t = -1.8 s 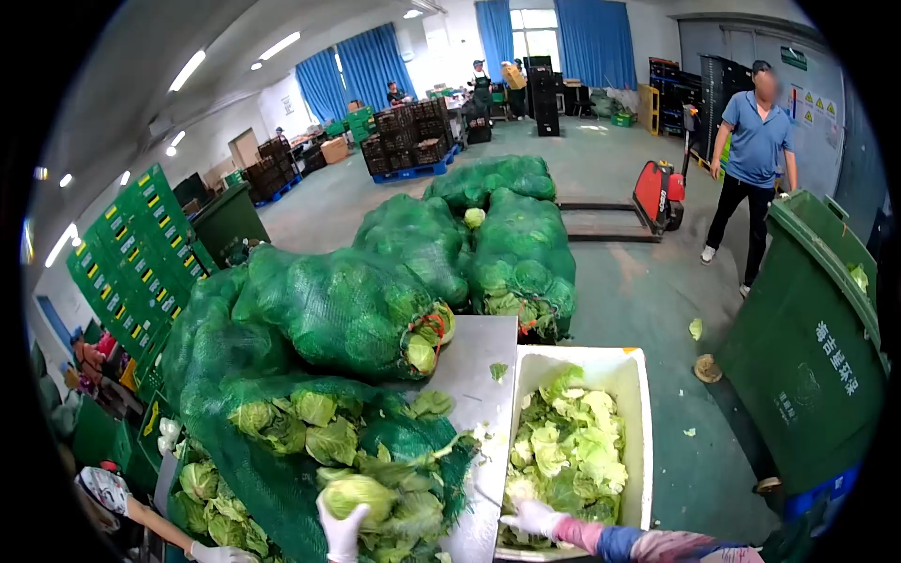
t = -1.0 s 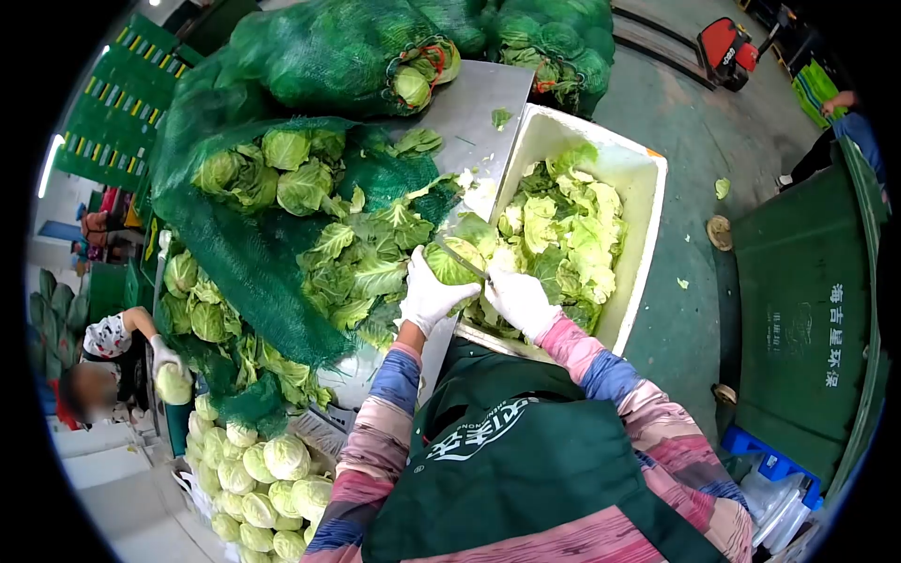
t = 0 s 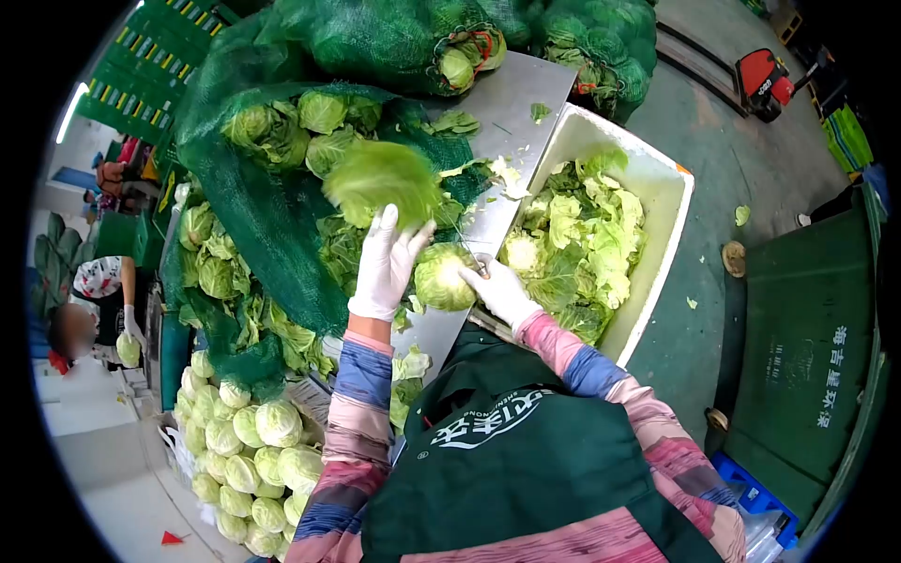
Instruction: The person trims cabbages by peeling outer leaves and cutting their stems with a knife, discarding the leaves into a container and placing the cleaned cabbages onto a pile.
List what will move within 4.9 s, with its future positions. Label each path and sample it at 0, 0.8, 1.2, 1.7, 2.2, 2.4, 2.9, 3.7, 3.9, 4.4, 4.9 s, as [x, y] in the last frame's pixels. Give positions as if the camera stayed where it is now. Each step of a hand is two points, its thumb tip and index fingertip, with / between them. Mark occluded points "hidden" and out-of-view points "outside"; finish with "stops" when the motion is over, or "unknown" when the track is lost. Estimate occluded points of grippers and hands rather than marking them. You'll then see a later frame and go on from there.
green cabbage: [445, 277] [445, 268] [430, 284] [463, 267] [474, 253] [466, 267] [437, 292] [439, 291] [444, 291] [437, 301] [450, 298]
knife with wooden handle: [479, 262] [464, 254] [501, 243] [488, 243] [495, 242] [498, 232] [460, 257] [449, 276] [439, 283] [453, 253] [444, 250]
large green cabbage leaf: [383, 183] [350, 199] stops
left hand: [394, 215]/[400, 194] [469, 283]/[416, 255] [432, 299]/[400, 274] [474, 296]/[439, 243] [485, 280]/[451, 230] [475, 293]/[437, 245] [450, 321]/[408, 268] [463, 311]/[407, 273] [468, 313]/[411, 275] [451, 322]/[408, 284] [465, 322]/[414, 272]
right hand: [462, 272]/[474, 259] [467, 260]/[470, 246] [498, 246]/[503, 236] [485, 261]/[496, 241] [498, 254]/[508, 243] [502, 235]/[510, 256] [451, 287]/[473, 272] [451, 296]/[460, 261] [449, 294]/[461, 261] [455, 278]/[475, 269] [438, 280]/[460, 259]

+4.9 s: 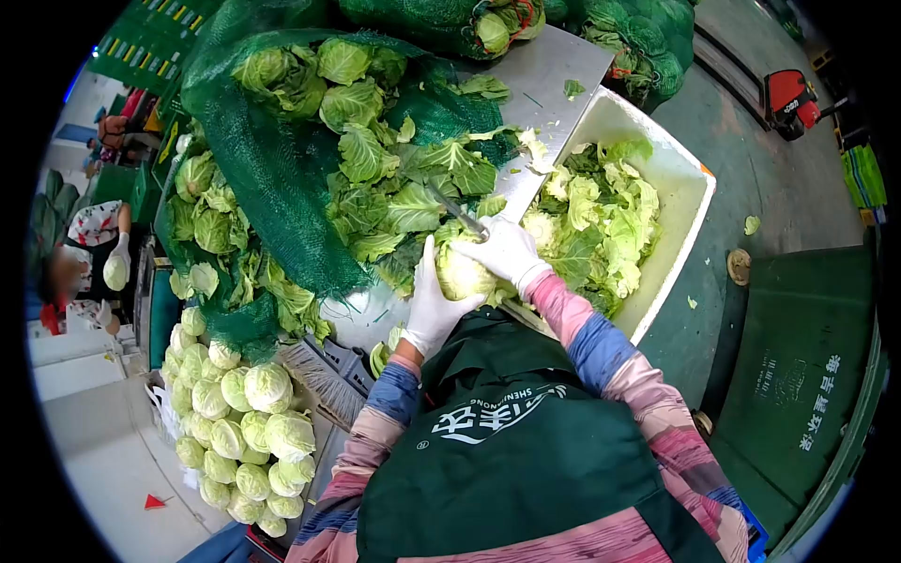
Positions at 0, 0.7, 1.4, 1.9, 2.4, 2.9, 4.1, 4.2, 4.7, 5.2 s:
green cabbage: [466, 269] [441, 290] [450, 264] [471, 242] [480, 235] [474, 233] [461, 244] [461, 247] [461, 252] [448, 242]
knife with wooden handle: [465, 218] [458, 235] [534, 205] [489, 208] [506, 218] [513, 215] [475, 214] [466, 212] [494, 202] [483, 210]
left hand: [479, 296]/[430, 237] [448, 322]/[413, 271] [428, 262]/[435, 247] [475, 273]/[446, 211] [491, 267]/[456, 209] [485, 259]/[443, 209] [477, 269]/[435, 222] [479, 273]/[437, 222] [465, 282]/[431, 228] [421, 256]/[437, 241]
right hand: [455, 249]/[479, 229] [447, 261]/[482, 214] [536, 224]/[566, 193] [482, 223]/[495, 205] [495, 225]/[514, 214] [493, 232]/[514, 196] [467, 247]/[495, 190] [461, 245]/[480, 211] [482, 229]/[501, 208] [470, 226]/[483, 203]

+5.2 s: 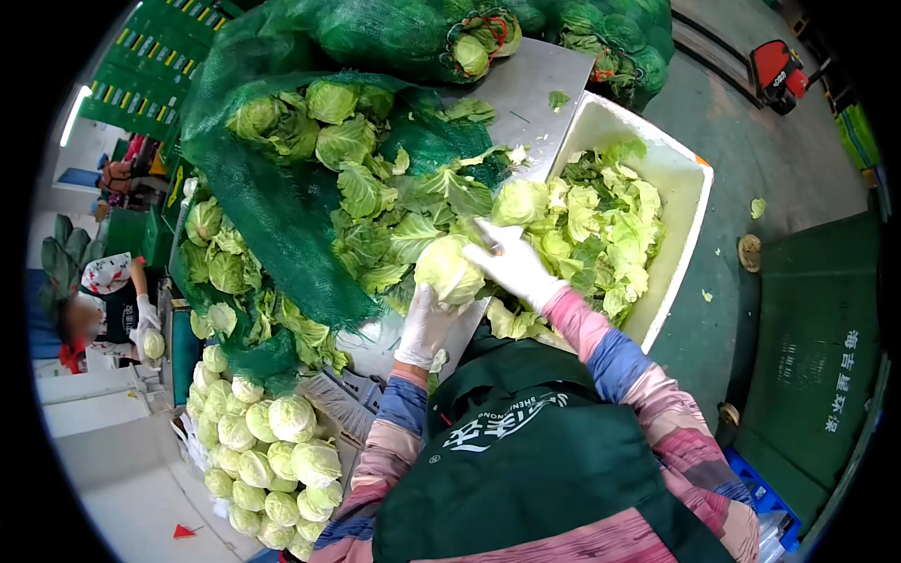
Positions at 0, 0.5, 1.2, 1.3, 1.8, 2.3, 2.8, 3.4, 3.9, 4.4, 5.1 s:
green cabbage: [449, 269] [433, 270] [444, 269] [451, 266] [470, 270] [466, 277] [427, 258] [230, 348] hidden hidden hidden
green cabbage: [266, 122] [266, 122] [266, 122] [266, 122] [266, 122] [266, 122] [266, 122] [266, 122] [266, 122] [258, 131] [408, 202]
knife with wooden handle: [479, 235] [473, 239] [461, 248] [478, 237] [472, 254] [491, 234] [511, 214] [491, 267] [483, 267] [511, 223] [520, 210]
left hand: [423, 285]/[440, 268] [383, 285]/[431, 256] [397, 268]/[447, 247] [416, 270]/[448, 248] [492, 287]/[441, 245] [491, 300]/[440, 262] [391, 266]/[442, 237] [214, 372]/[229, 348] [196, 254]/[222, 230] [260, 104]/[246, 122] [432, 216]/[377, 193]
right hand: [467, 253]/[479, 227] [496, 233]/[488, 217] [462, 297]/[468, 228] [469, 284]/[477, 226] [481, 274]/[494, 248] [508, 244]/[507, 244] [514, 240]/[525, 215] [490, 283]/[490, 270] [480, 281]/[486, 269] [513, 241]/[519, 227] [517, 231]/[522, 211]

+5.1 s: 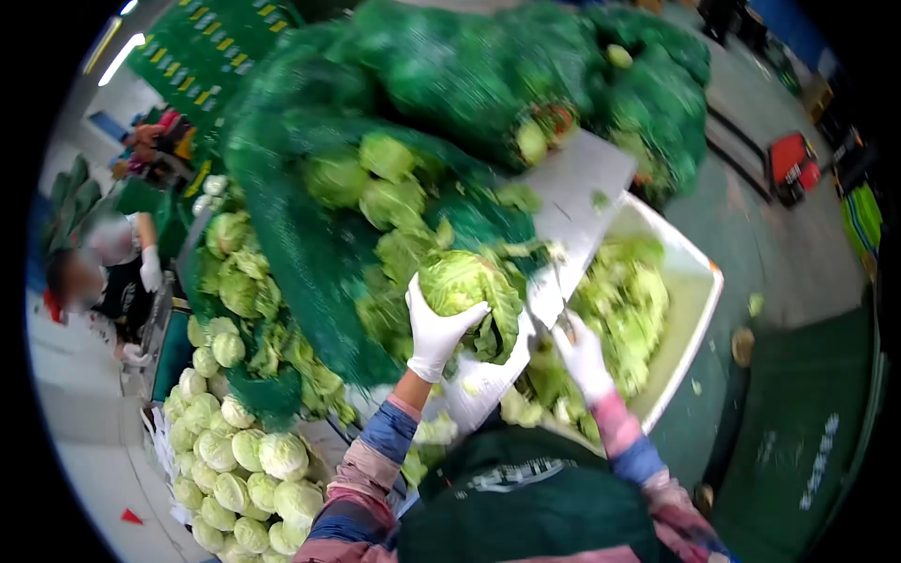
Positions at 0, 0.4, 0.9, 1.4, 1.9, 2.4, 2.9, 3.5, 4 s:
green cabbage: [459, 286] [500, 339] [511, 341] [480, 369] [471, 365] [494, 357] [487, 352] [497, 360] [486, 361]
knife with wooden handle: [558, 310] [543, 363] [544, 348] [519, 358] [530, 346] [541, 335] [551, 324] [527, 333] [506, 342]
left hand: [482, 306]/[429, 269] [519, 359]/[472, 314] [529, 361]/[483, 315] [434, 363]/[413, 341] [472, 368]/[452, 352] [497, 364]/[470, 329] [487, 358]/[466, 333] [500, 374]/[471, 334] [490, 374]/[467, 357]
right hand: [553, 329]/[558, 310] [537, 371]/[546, 364] [539, 361]/[545, 362] [515, 383]/[511, 345] [581, 352]/[592, 325] [514, 348]/[514, 319] [545, 342]/[552, 322] [542, 311]/[538, 302] [514, 363]/[526, 333]

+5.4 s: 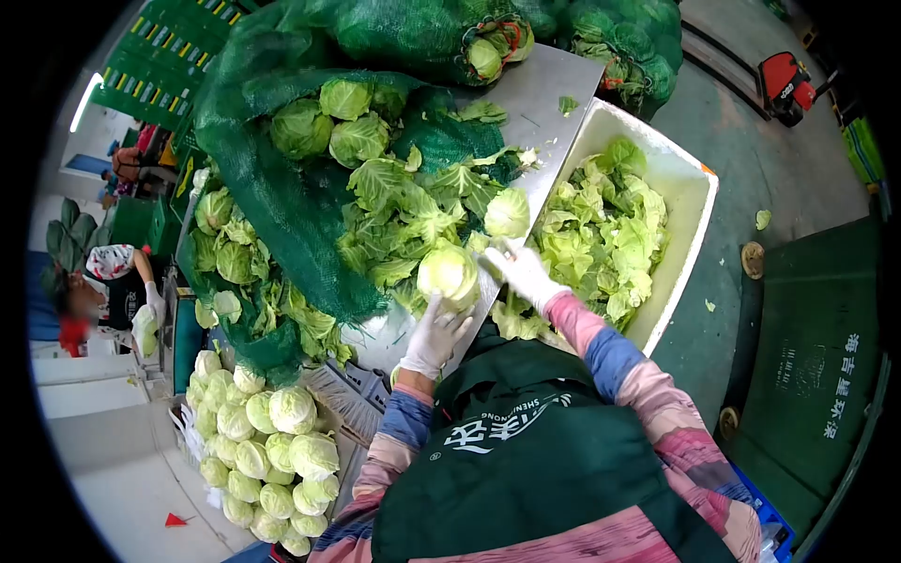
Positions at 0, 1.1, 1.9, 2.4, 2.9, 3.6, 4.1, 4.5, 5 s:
green cabbage: [448, 277] [491, 259] [477, 282] [486, 291] [470, 284] [474, 274] [457, 281] [453, 278] [456, 269]
knife with wooden handle: [493, 248] [493, 247] [517, 251] [529, 253] [499, 261] [487, 255] [478, 251] [489, 244] [566, 193]
left hand: [435, 297]/[449, 293] [506, 295]/[473, 237] [484, 295]/[448, 265] [490, 318]/[463, 271] [475, 292]/[443, 269] [490, 297]/[454, 256] [474, 303]/[424, 267] [460, 295]/[435, 266] [447, 292]/[453, 258]
right hand: [488, 253]/[501, 238] [502, 269]/[513, 240] [509, 258]/[546, 214] [526, 266]/[537, 263] [502, 273]/[506, 262] [496, 266]/[502, 244] [486, 272]/[505, 236] [496, 271]/[503, 269] [557, 228]/[570, 215]

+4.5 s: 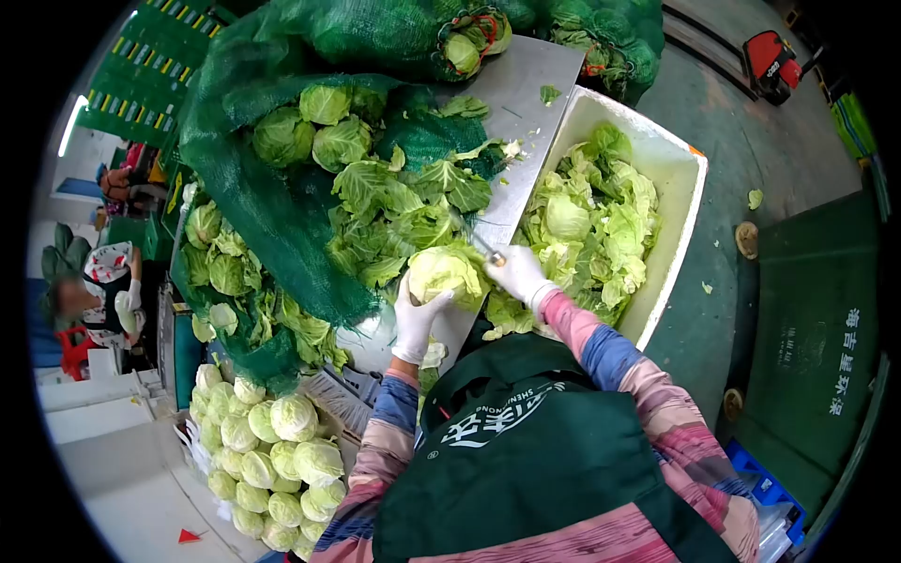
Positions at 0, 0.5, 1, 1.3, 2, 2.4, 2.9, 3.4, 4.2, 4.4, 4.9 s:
green cabbage: [442, 276] [442, 266] [441, 259] [446, 258] [427, 257] [435, 258] [451, 263] [408, 252] [375, 278] [343, 286] [222, 377]
knife with wooden handle: [476, 239] [550, 182] [527, 189] [499, 195] [521, 191] [500, 248] [507, 229] [555, 211] [449, 219] [469, 208] hidden
left hand: [449, 292]/[423, 265] [433, 290]/[439, 255] [434, 285]/[431, 242] [431, 288]/[435, 245] [371, 266]/[425, 232] [372, 262]/[429, 230] [391, 247]/[446, 230] [361, 258]/[397, 227] [351, 284]/[381, 254] [315, 296]/[343, 260] [209, 393]/[215, 378]
right hand: [484, 266]/[492, 263] [543, 218]/[556, 204] [517, 230]/[525, 200] [501, 248]/[502, 224] [522, 235]/[525, 205] [474, 281]/[480, 230] [491, 242]/[492, 220] [528, 240]/[538, 194] [422, 224]/[436, 235] [458, 235]/[461, 229] [466, 272]/[467, 266]

